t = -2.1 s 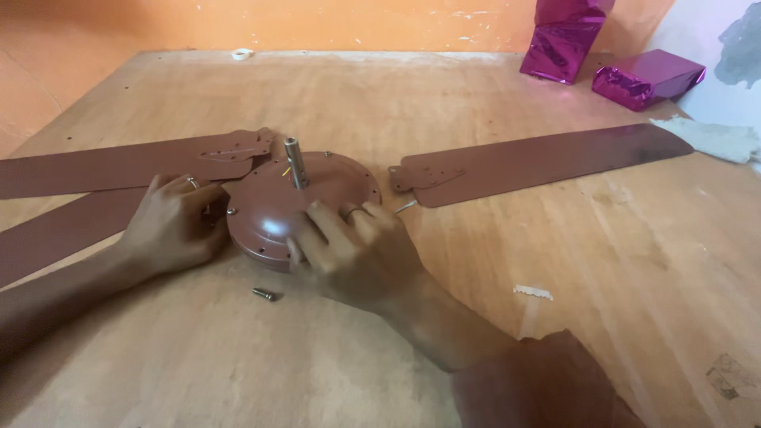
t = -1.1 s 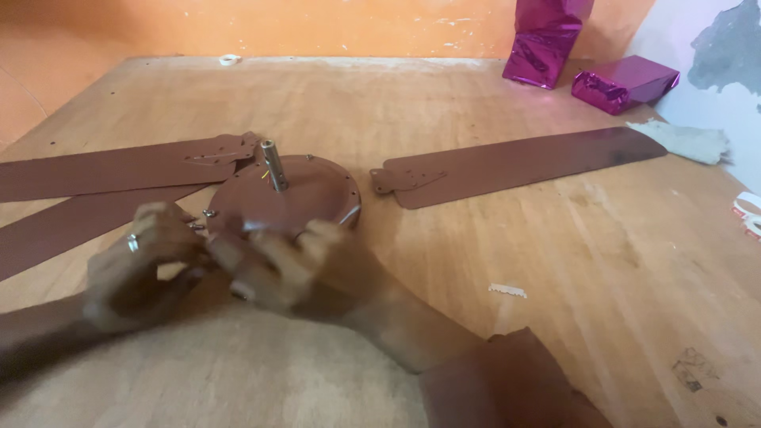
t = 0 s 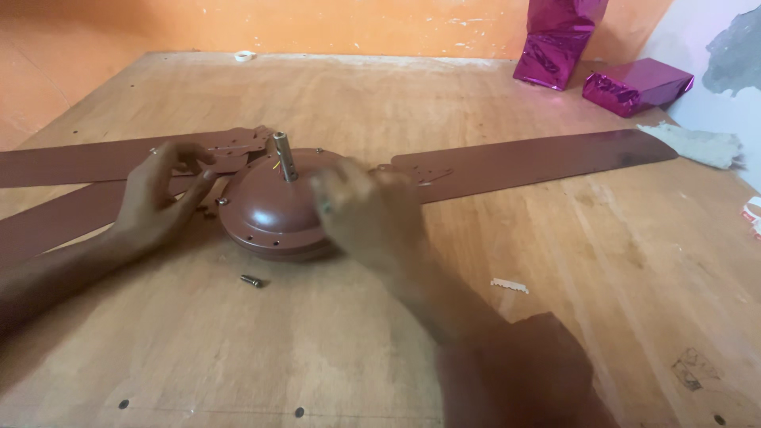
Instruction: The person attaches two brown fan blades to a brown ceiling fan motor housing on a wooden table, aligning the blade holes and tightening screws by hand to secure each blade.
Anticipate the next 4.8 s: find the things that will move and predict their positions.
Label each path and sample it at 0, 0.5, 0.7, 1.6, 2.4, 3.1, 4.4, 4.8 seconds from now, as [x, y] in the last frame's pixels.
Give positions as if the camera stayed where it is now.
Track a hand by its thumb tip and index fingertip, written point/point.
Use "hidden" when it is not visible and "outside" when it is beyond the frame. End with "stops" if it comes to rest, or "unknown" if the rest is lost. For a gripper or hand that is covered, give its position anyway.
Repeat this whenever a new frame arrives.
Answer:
brown fan blade: [529, 160] [529, 160] [529, 160] [532, 157] [504, 162] stops
small green-handled screwdriver: [326, 208] [373, 228] [385, 197] hidden hidden hidden [363, 244] [380, 190]
left hand: [211, 177]/[203, 156] [231, 236]/[226, 198] [232, 238]/[225, 200] [235, 251]/[228, 187] [235, 242]/[226, 179] [239, 249]/[238, 159] [242, 256]/[239, 167] [237, 263]/[240, 163]
right hand: [315, 179]/[329, 183] [363, 247]/[386, 224] [381, 206]/[391, 186] [396, 180]/[393, 168] [361, 189]/[364, 186] [365, 213]/[365, 176] [371, 248]/[367, 176] [378, 188]/[371, 177]

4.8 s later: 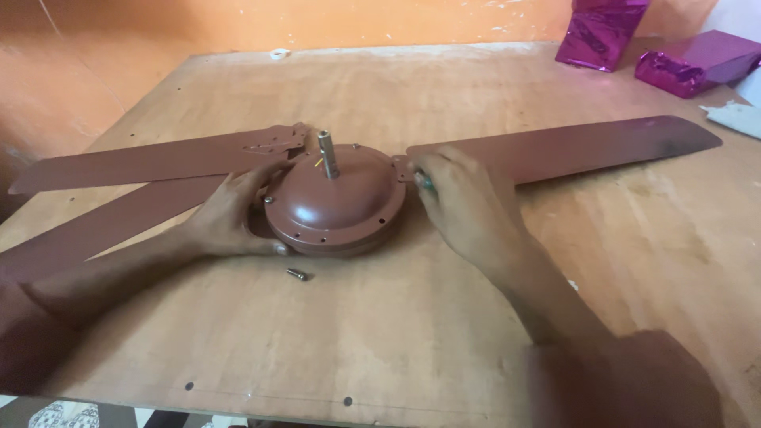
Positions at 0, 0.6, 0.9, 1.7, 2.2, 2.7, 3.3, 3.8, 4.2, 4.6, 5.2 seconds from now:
small green-handled screwdriver: [426, 182] [416, 165] [412, 168] [419, 164] [419, 155] [416, 158] [413, 159] [415, 157] [411, 160] stops
left hand: [287, 255]/[287, 158] [282, 248]/[285, 151] stops
right hand: [424, 179]/[416, 169] [406, 162]/[403, 150] [403, 164]/[397, 152] [402, 162]/[403, 157] [402, 159]/[402, 156] [402, 161]/[404, 157] [402, 160]/[400, 156] [401, 162]/[406, 157] [403, 161]/[397, 155] stops

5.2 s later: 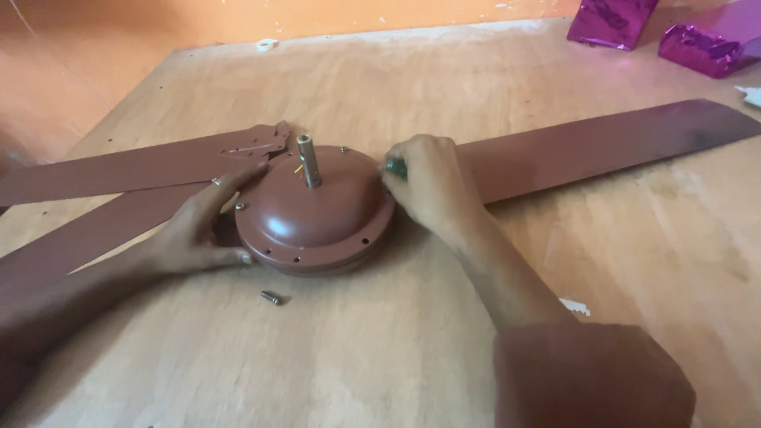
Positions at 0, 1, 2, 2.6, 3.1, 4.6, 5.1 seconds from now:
right hand: [387, 169]/[385, 164] [369, 158]/[405, 167] [382, 167]/[401, 169] [374, 162]/[404, 171] [374, 163]/[404, 173] [382, 172]/[389, 168] [391, 173]/[393, 170]

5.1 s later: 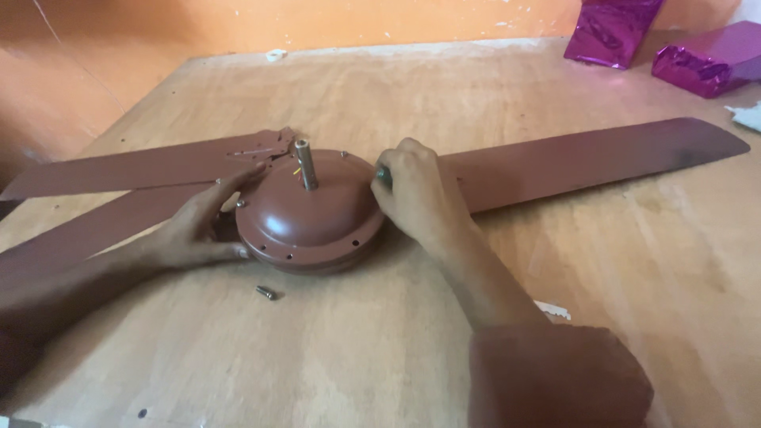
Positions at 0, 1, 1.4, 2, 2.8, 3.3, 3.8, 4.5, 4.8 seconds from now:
small green-handled screwdriver: [383, 175] [380, 172] [381, 174] [383, 177] hidden hidden hidden [340, 257] [371, 221]
left hand: [253, 256]/[259, 163] [253, 249]/[256, 157] [253, 254]/[257, 159] [258, 256]/[258, 158] [254, 249]/[260, 159] [240, 231]/[259, 155] [232, 213]/[260, 159] [247, 240]/[252, 177] [243, 238]/[254, 176]
right hand: [382, 175]/[384, 173] [379, 173]/[384, 170] [372, 173]/[392, 172] [379, 173]/[388, 170] [381, 168]/[390, 170] [388, 171]/[390, 176] [387, 165]/[385, 159] [272, 292]/[272, 285] [284, 247]/[274, 238]

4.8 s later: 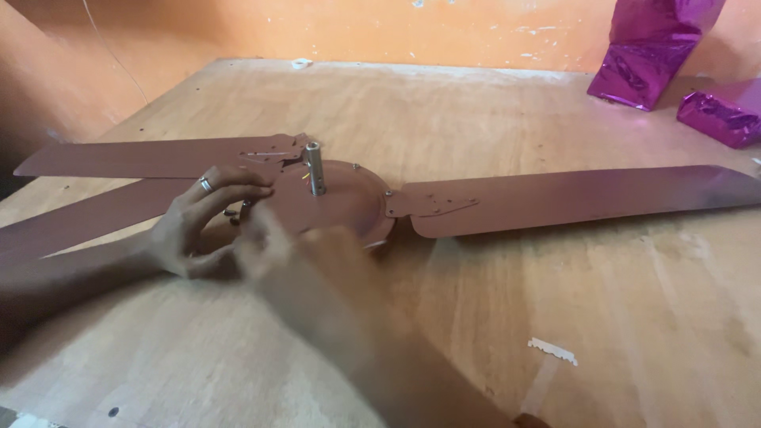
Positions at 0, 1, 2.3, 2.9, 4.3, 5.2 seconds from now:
small green-handled screwdriver: [373, 246] [359, 247] [360, 251] [358, 248] [353, 254] [364, 253]
right hand: [281, 263]/[272, 253] [364, 248]/[361, 250] [355, 252]/[360, 251] [350, 253]/[366, 248] [346, 258]/[360, 249] [359, 258]/[356, 254]

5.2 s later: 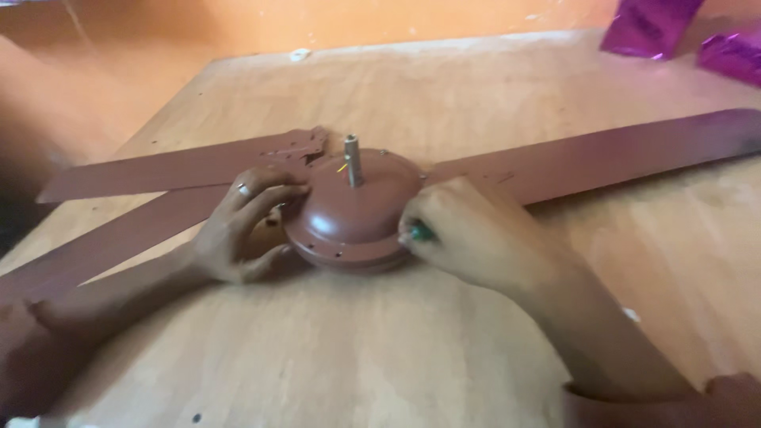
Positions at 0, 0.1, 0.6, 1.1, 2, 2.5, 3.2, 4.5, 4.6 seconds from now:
small green-handled screwdriver: [420, 232] [417, 231] [409, 233] [419, 218] [436, 194] [415, 221] [412, 210] [414, 204] [416, 201]
left hand: [284, 247]/[297, 186] [281, 247]/[295, 188] [286, 246]/[297, 187] [292, 239]/[301, 183] [288, 237]/[298, 183] [286, 232]/[300, 175] [284, 227]/[298, 174] [297, 224]/[306, 177] [296, 226]/[307, 178]
right hand: [416, 236]/[411, 233] [415, 238]/[410, 236] [409, 240]/[408, 238] [411, 234]/[416, 227] [423, 214]/[433, 197] [406, 233]/[416, 223] [412, 224]/[419, 230] [409, 224]/[407, 214] [409, 224]/[409, 215]

